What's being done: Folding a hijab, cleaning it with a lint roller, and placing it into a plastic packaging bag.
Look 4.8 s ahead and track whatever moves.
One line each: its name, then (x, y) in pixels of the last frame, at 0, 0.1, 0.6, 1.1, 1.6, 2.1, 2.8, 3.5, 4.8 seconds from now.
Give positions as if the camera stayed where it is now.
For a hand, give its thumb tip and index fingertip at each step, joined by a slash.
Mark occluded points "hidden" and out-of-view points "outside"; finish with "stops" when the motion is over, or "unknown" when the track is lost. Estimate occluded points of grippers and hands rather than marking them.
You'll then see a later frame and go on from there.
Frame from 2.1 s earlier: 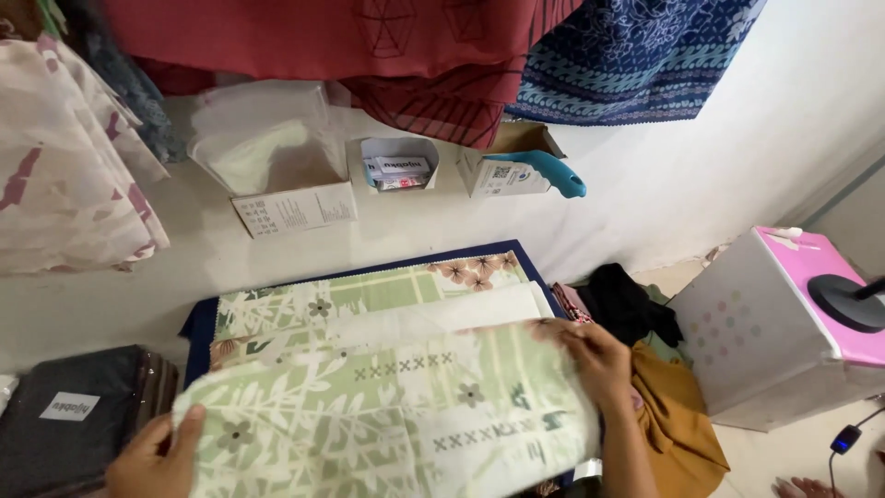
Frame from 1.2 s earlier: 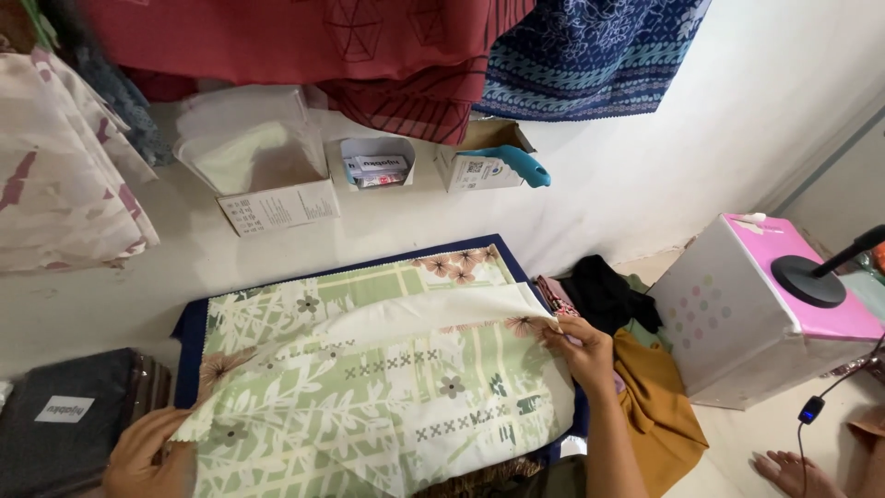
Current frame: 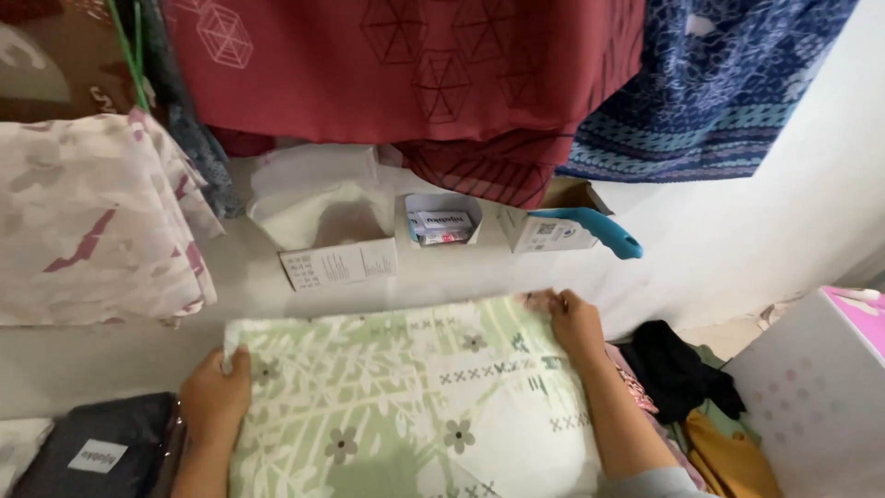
green and cream floral hijab: (415, 408) (414, 404) (412, 418) (424, 417) (423, 412) (417, 413) outside outside (432, 393)
left hand: (240, 347)/(232, 368) (258, 358)/(248, 370) (264, 363)/(253, 377) (268, 363)/(252, 361) (266, 363)/(261, 360) (252, 379)/(257, 360) outside outside (251, 344)/(249, 321)
right hand: (553, 299)/(560, 311) (546, 309)/(552, 318) (545, 315)/(548, 317) (551, 316)/(560, 312) (557, 316)/(558, 320) (553, 327)/(551, 316) outside outside (585, 292)/(594, 288)

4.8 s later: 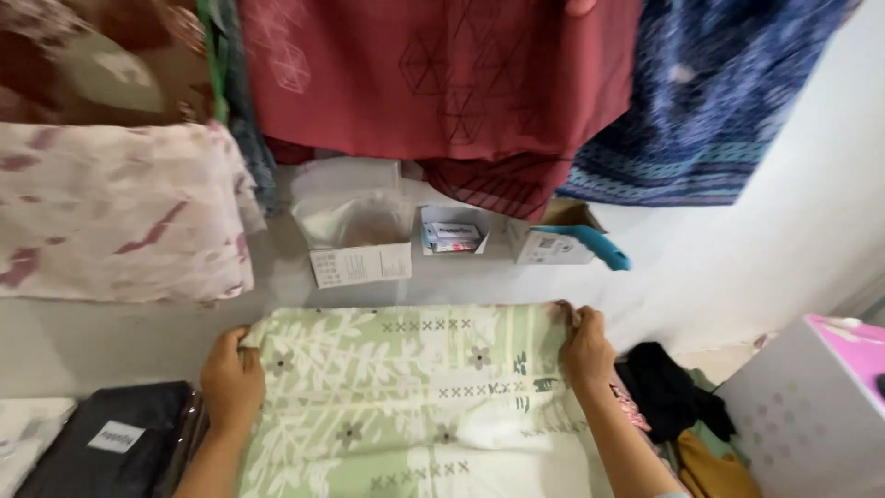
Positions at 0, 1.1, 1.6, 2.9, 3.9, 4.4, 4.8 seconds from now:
green and cream floral hijab: (418, 408) (405, 474) (402, 481) (408, 463) (414, 436) (421, 462) (421, 462)
lint roller with blue handle: (590, 239) (590, 239) (590, 239) (590, 239) (590, 239) (590, 239) (563, 247)
left hand: (245, 350)/(245, 327) outside outside (243, 445)/(211, 423) (282, 378)/(273, 359) (270, 449)/(256, 414) outside/(213, 464)
right hand: (573, 317)/(582, 313) outside (622, 496)/outside (554, 413)/(568, 384) (536, 353)/(542, 332) (539, 414)/(542, 378) (582, 236)/(600, 225)

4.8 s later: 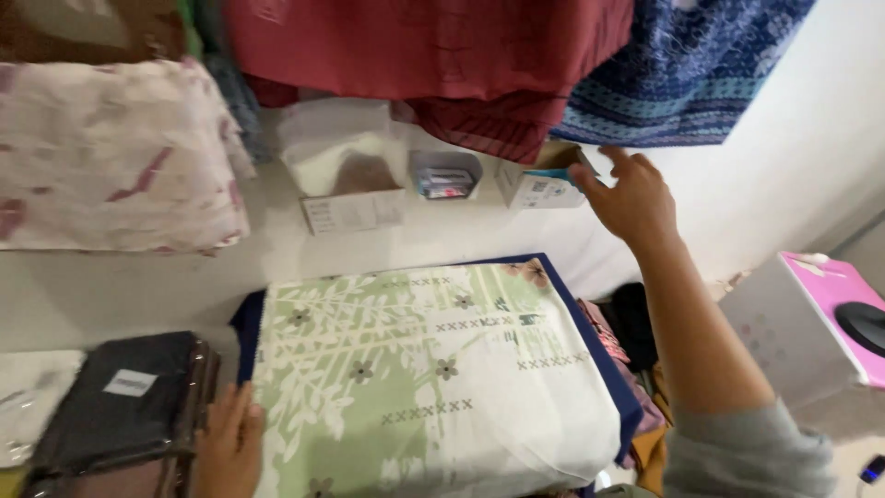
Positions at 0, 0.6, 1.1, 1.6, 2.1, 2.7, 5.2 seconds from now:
lint roller with blue handle: (564, 176) (392, 411) (299, 321) (394, 365) (394, 369) (423, 316) (581, 427)
left hand: (257, 412)/(247, 384) (276, 396)/(280, 371) (250, 399)/(263, 375) (323, 400)/(308, 373) (333, 412)/(315, 380) (319, 393)/(297, 365) (360, 360)/(335, 337)
right hand: (583, 164)/(600, 154) (433, 429)/(447, 403) (315, 364)/(314, 330) (415, 413)/(411, 372) (408, 426)/(407, 382) (434, 356)/(428, 321) (596, 462)/(598, 428)

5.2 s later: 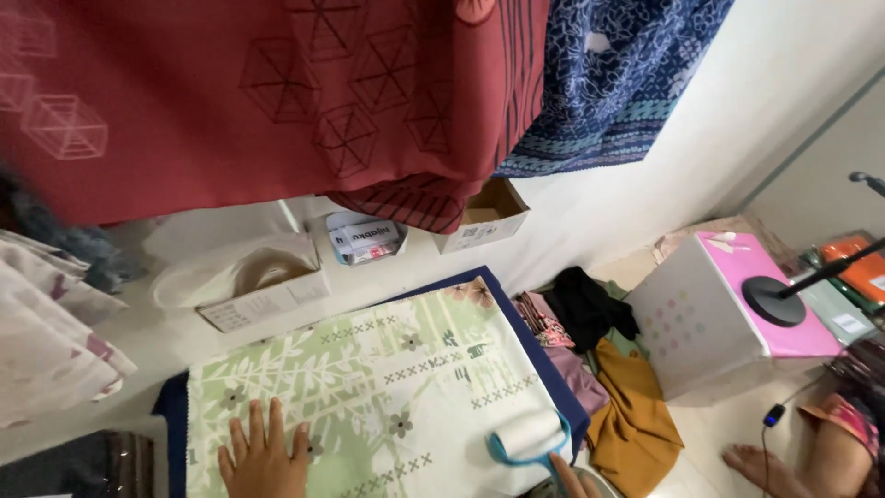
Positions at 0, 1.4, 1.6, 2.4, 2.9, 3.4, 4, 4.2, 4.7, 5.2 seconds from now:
green and cream floral hijab: (366, 408) (366, 408) (366, 408) (364, 433) (375, 491) outside outside (384, 494) (385, 497) outside
lint roller with blue handle: (534, 441) (511, 231) (504, 231) stops
left hand: (308, 425)/(276, 403) (258, 417)/(251, 397) (227, 401)/(219, 387) (194, 386)/(181, 367) outside outside outside outside outside/(205, 489) outside
right hand: (550, 473)/(549, 439) (530, 225)/(528, 205) (558, 242)/(545, 241) (473, 301)/(475, 291) (581, 420)/(558, 408) (576, 434)/(557, 439) (585, 385)/(561, 371) (582, 430)/(559, 424) (531, 378)/(527, 358) (587, 408)/(586, 399)

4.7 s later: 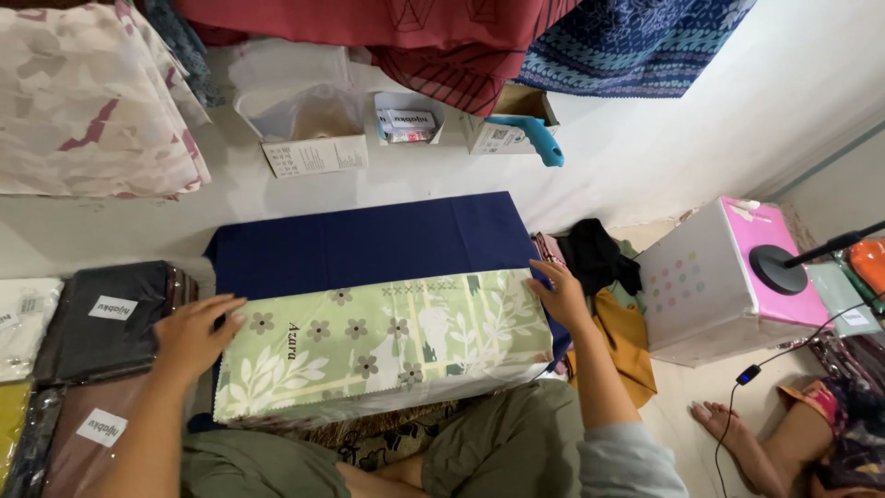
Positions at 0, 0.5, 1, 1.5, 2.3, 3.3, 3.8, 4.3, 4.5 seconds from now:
green and cream floral hijab: (387, 346) (393, 362) (388, 297) (395, 288) (393, 307) stops
left hand: (238, 319)/(244, 308) (213, 352)/(215, 344) (175, 220)/(175, 220) (301, 222)/(289, 205) (276, 304)/(280, 282) (296, 289)/(295, 274) (286, 255)/(270, 230) (279, 320)/(265, 291) (244, 357)/(230, 344)
right hand: (531, 283)/(531, 267) (575, 319)/(576, 313) (592, 192)/(592, 195) (460, 212)/(465, 203) (520, 262)/(509, 243) (491, 257)/(484, 234) (494, 228)/(507, 209) (542, 277)/(553, 258) (558, 319)/(567, 324)

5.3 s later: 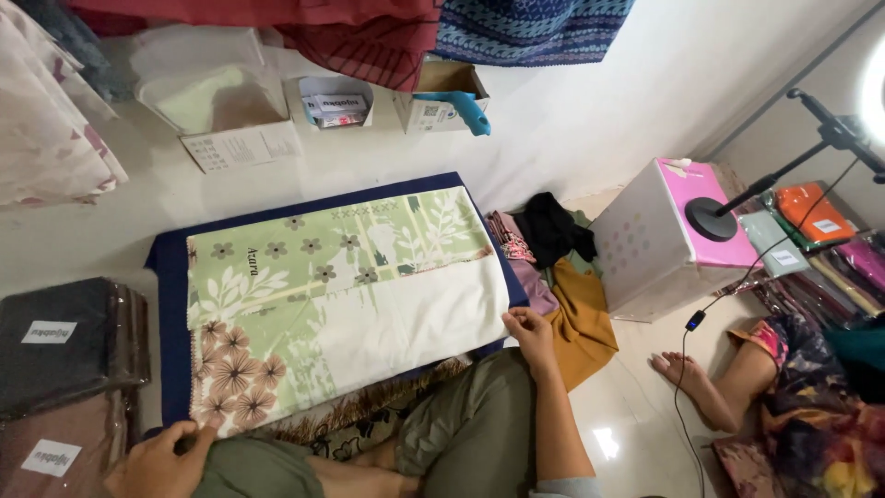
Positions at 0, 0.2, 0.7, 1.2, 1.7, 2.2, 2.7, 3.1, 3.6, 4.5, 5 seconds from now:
green and cream floral hijab: (343, 304) (346, 305) (347, 306) (350, 303) (360, 303) (359, 281) (343, 254) (346, 258) (348, 262) (348, 256) (358, 283)
left hand: (221, 415)/(208, 441) (212, 421)/(201, 447) (214, 424)/(201, 428) (213, 422)/(199, 430) (199, 434)/(211, 417) (200, 381)/(200, 372) (183, 235)/(189, 249) (198, 239)/(198, 246) (200, 252)/(196, 252) (116, 273)/(115, 287) (262, 254)/(251, 240)
right hand: (506, 316)/(507, 316) (523, 313)/(521, 316) (508, 317)/(508, 315) (523, 290)/(528, 292) (523, 332)/(522, 312) (538, 275)/(536, 273) (471, 181)/(474, 189) (464, 190)/(468, 196) (468, 195)/(468, 190) (544, 200)/(538, 193) (420, 224)/(419, 209)

